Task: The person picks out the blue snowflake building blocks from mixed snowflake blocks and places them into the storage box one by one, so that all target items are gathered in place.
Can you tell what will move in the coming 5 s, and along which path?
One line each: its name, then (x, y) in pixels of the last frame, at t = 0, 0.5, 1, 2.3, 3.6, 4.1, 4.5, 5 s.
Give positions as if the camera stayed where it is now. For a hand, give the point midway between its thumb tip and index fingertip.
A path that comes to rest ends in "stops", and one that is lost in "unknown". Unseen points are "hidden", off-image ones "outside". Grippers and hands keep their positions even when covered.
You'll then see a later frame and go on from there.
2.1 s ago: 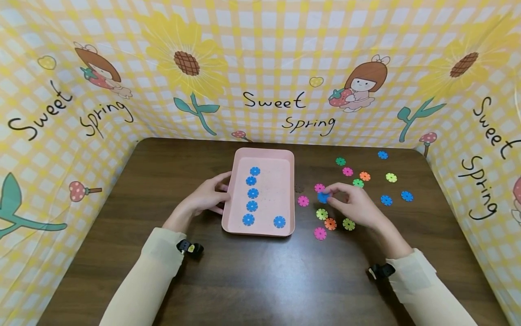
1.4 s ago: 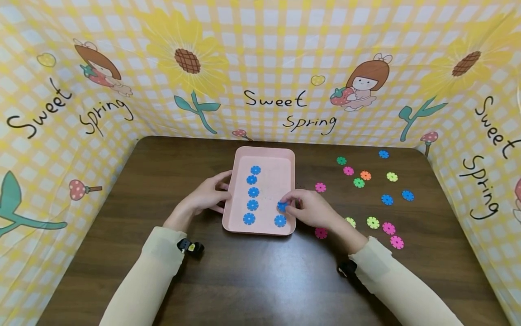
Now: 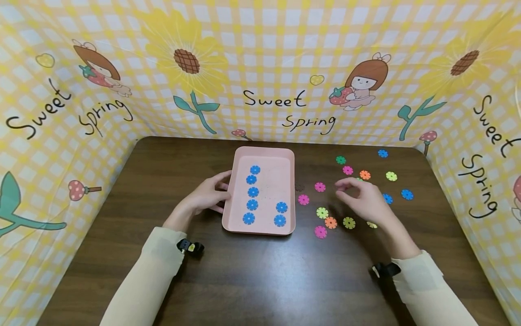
blue snowflake block: (388, 198) (385, 197) (386, 199) (376, 191) (286, 190) (279, 193) stops
right hand: (326, 190) (370, 195) (373, 197) (363, 190) (274, 189) (268, 192) (270, 191) (282, 181)

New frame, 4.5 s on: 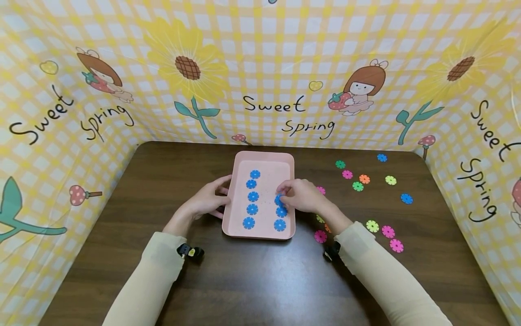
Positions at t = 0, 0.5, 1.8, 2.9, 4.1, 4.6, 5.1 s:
blue snowflake block: (406, 199) (406, 199) (406, 199) (406, 198) (367, 196) (335, 190) (303, 182)
right hand: (270, 195) (282, 184) (393, 187) (394, 196) (354, 190) (323, 185) (291, 181)

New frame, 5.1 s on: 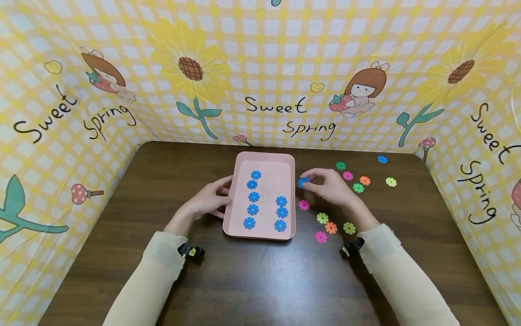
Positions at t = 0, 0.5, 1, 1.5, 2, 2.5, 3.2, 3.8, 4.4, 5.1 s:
blue snowflake block: (304, 183) (282, 186) stops
blue snowflake block: (383, 159) (383, 159) (383, 159) (383, 159) (383, 159) (382, 160) (382, 160) (382, 159) (383, 159) (370, 160)
right hand: (292, 182) (272, 186) (273, 185) (288, 173) (319, 160) (350, 155) (374, 160) (373, 160) (373, 159) (361, 159)

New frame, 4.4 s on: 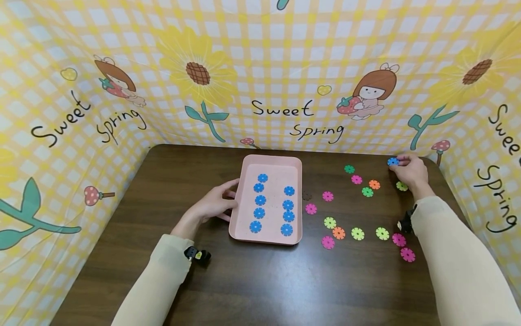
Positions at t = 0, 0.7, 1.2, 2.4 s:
blue snowflake block: (393, 162) (380, 164) (344, 167) (288, 177)
right hand: (383, 162) (371, 162) (336, 166) (278, 177)

